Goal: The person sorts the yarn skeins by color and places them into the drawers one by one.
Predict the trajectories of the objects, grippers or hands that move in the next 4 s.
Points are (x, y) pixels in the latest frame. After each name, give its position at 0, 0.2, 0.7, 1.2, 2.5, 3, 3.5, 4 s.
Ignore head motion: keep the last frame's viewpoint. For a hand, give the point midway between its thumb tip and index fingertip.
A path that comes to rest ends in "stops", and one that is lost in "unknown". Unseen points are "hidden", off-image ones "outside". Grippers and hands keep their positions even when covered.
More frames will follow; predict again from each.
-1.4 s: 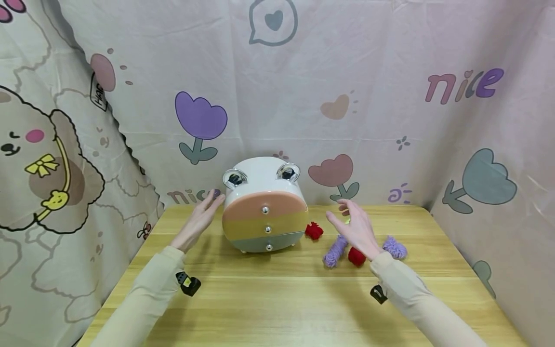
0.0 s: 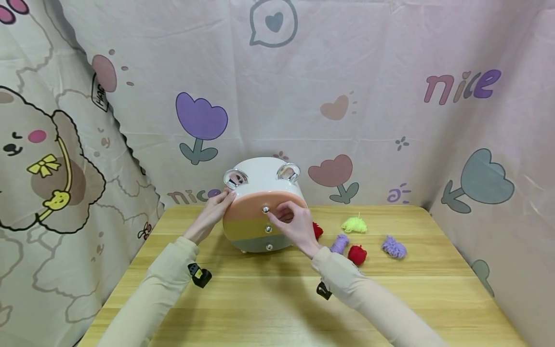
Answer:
peach-pink drawer: (265, 205) (265, 205) (264, 204) (264, 204) (267, 218) (267, 221) stops
right hand: (266, 216) (261, 215) (258, 212) (258, 212) (260, 231) (262, 237) (263, 242) (264, 246)

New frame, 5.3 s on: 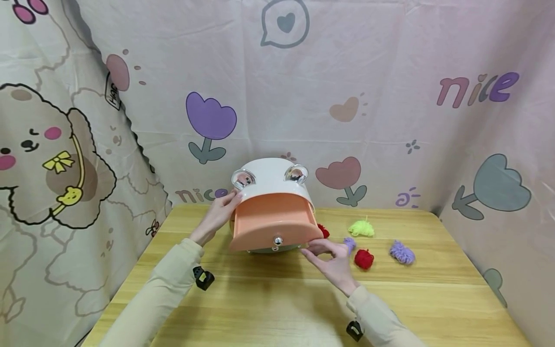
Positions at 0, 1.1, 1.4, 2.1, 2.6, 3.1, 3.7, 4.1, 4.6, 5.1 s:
round red yarn skein: (364, 258) (364, 258) (364, 258) (364, 258) (364, 258) (363, 256) (360, 248) (357, 236) (347, 216) (323, 200)
right hand: (300, 253) (351, 250) (355, 253) (359, 260) (359, 261) (361, 260) (358, 250) (355, 236) (344, 217) (319, 200)

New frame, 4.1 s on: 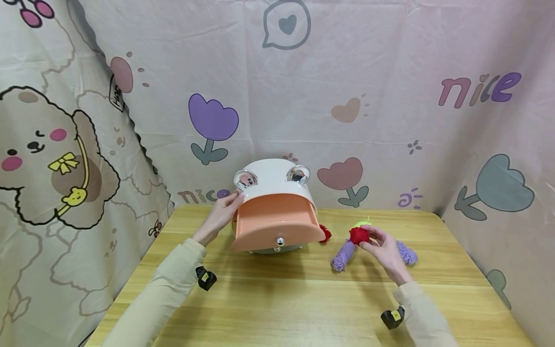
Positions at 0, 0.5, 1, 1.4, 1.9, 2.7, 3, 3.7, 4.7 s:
round red yarn skein: (359, 236) (349, 217) (325, 200) (301, 195) (277, 212) (263, 222) stops
right hand: (357, 237) (346, 217) (321, 201) (296, 195) (278, 196) (287, 195) (303, 192) (326, 204) (321, 226)

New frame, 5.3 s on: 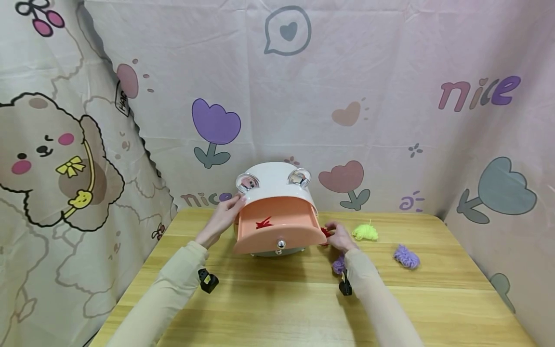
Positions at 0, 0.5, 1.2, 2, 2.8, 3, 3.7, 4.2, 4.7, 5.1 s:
loose red yarn skein: (327, 234) (326, 233) (326, 225) (327, 202) (317, 190) (311, 193) (278, 220) stops
right hand: (319, 237) (318, 239) (320, 230) (324, 203) (314, 190) (307, 193) (301, 194) (304, 196) (313, 198) (322, 206)

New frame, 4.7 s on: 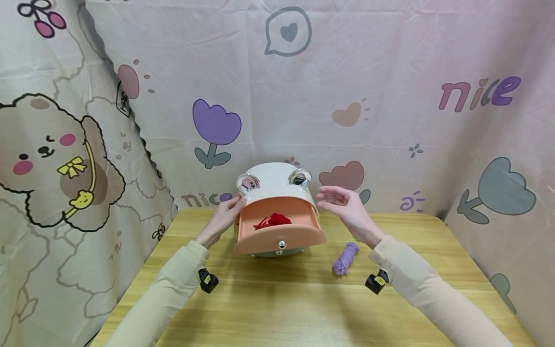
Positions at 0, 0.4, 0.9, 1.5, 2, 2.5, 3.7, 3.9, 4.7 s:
peach-pink drawer: (279, 230) (279, 230) (279, 230) (279, 230) (279, 230) (279, 231) (277, 216) (276, 214) (276, 210)
right hand: (313, 198) (323, 207) (311, 230) (292, 243) (281, 248) (277, 250) (272, 227) (272, 224) (272, 218)

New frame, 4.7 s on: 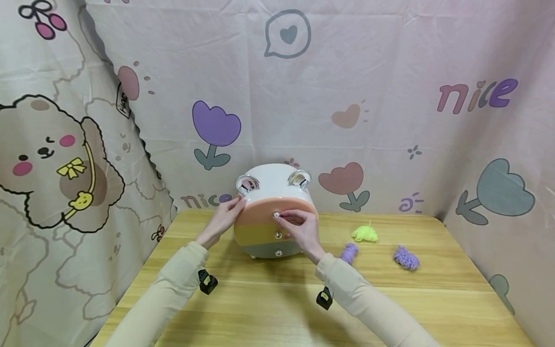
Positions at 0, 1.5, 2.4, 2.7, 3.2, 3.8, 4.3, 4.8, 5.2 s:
yellow drawer: (275, 234) (275, 234) (275, 234) (275, 234) (274, 234) (276, 238) (277, 240) (277, 243) (278, 246)
right hand: (271, 219) (272, 241) (271, 238) (271, 238) (271, 238) (270, 245) (272, 253) (274, 260) (275, 264)

